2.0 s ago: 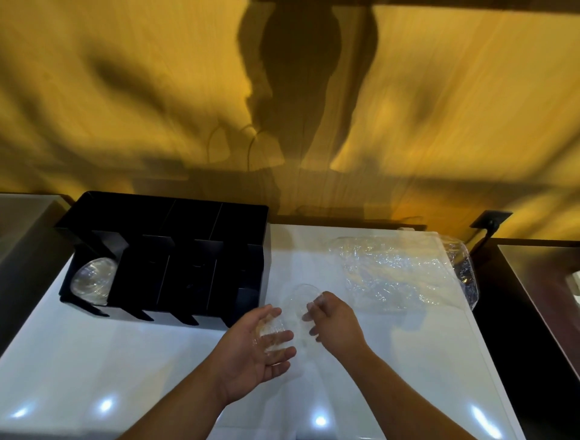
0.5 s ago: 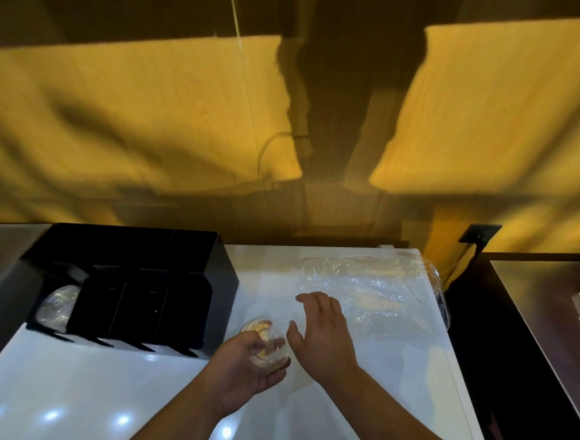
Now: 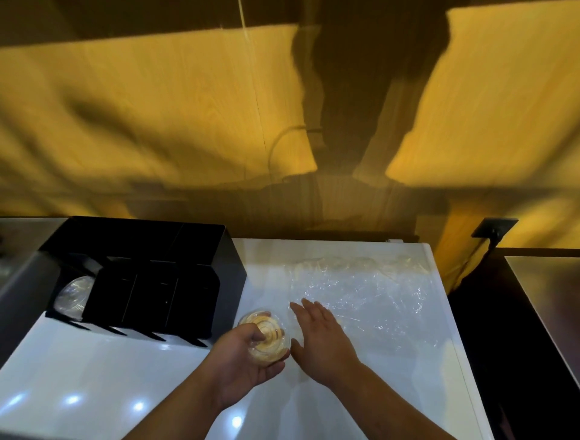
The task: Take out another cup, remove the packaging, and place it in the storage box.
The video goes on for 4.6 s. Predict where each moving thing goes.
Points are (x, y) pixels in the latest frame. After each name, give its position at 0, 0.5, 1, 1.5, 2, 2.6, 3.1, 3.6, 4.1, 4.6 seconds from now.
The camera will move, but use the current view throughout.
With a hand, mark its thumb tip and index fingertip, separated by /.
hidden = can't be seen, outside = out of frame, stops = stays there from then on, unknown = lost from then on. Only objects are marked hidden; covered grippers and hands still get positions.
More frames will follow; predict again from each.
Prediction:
clear plastic cup: (265, 337) (236, 338) (147, 358) (164, 321) (119, 323) (69, 325) (61, 317) (77, 294) (85, 291) (75, 294)
left hand: (265, 342)/(275, 322) (222, 343)/(239, 327) (124, 343)/(136, 348) (131, 329)/(152, 329) (83, 332)/(96, 324) (26, 333)/(28, 324) (20, 318)/(9, 310) (41, 294)/(30, 284) (51, 290)/(45, 280) (39, 325)/(44, 330)
right hand: (290, 336)/(293, 300) (249, 347)/(238, 309) (101, 381)/(122, 341) (130, 327)/(130, 324) (116, 317)/(119, 331) (48, 326)/(64, 341) (32, 322)/(39, 341) (55, 298)/(59, 315) (70, 296)/(67, 309) (45, 295)/(53, 293)

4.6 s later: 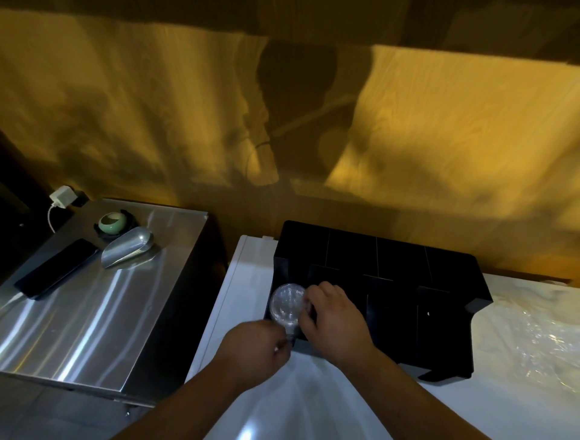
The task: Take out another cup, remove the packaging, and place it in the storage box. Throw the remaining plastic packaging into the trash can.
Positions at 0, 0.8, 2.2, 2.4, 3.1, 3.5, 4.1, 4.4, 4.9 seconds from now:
left hand: (286, 342)/(278, 346) (290, 361)/(291, 341) (296, 332)/(292, 295) (296, 345)/(289, 329) (323, 418)/(306, 390) outside/(353, 419) outside/(501, 422) outside/(558, 380) (569, 382)/(518, 327)
right hand: (304, 310)/(308, 307) (306, 332)/(297, 307) (306, 334)/(301, 307) (315, 342)/(317, 342) (354, 408)/(354, 389) outside/(418, 439) outside outside outside

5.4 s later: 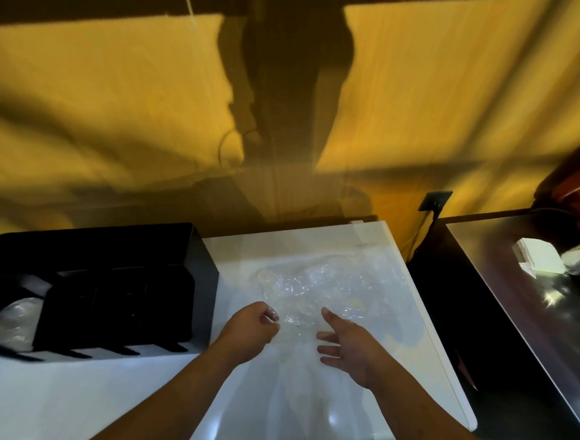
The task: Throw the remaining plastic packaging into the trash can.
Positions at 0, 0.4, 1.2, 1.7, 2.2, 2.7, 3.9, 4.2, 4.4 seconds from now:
clear plastic packaging bag: (326, 292) (311, 273) (297, 225) (296, 209) (326, 232) (307, 236) (304, 232) (308, 246) (297, 252)
left hand: (275, 324)/(275, 322) (254, 300)/(233, 320) (252, 248)/(251, 249) (248, 228)/(251, 227) (284, 245)/(282, 244) (249, 250)/(257, 243) (294, 223)/(292, 227) (312, 224)/(307, 226) (299, 233)/(300, 239)
right hand: (319, 310)/(322, 322) (321, 300)/(320, 294) (327, 304)/(335, 306) (347, 293)/(354, 298) (357, 251)/(354, 248) (356, 238)/(350, 238) (331, 217)/(360, 177) (339, 240)/(334, 240) (326, 251)/(321, 247)

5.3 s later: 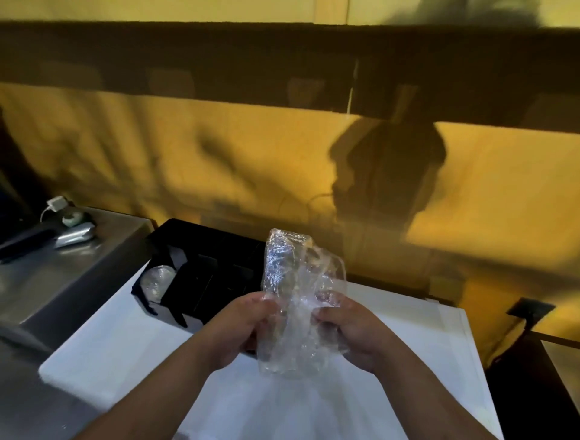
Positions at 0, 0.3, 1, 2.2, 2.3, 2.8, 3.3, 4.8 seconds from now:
clear plastic packaging bag: (299, 304) (255, 325) (191, 331) (218, 291) (213, 300) (175, 317) (69, 387) outside
left hand: (281, 306)/(284, 312) (232, 313)/(235, 313) (186, 331)/(195, 308) (194, 303)/(203, 290) (190, 311)/(201, 295) (103, 323)/(121, 299) (55, 389)/(58, 362) outside
right hand: (308, 313)/(301, 304) (265, 319)/(264, 314) (175, 337)/(170, 324) (231, 289)/(220, 282) (228, 291)/(219, 287) (190, 310)/(178, 312) (68, 383)/(51, 386) (106, 402)/(95, 381)

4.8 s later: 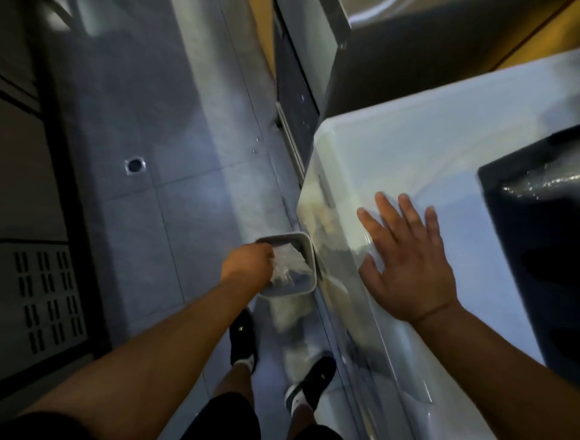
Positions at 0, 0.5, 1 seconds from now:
left hand: (265, 261)/(269, 259) (282, 278)/(279, 277) (295, 280)/(289, 279)

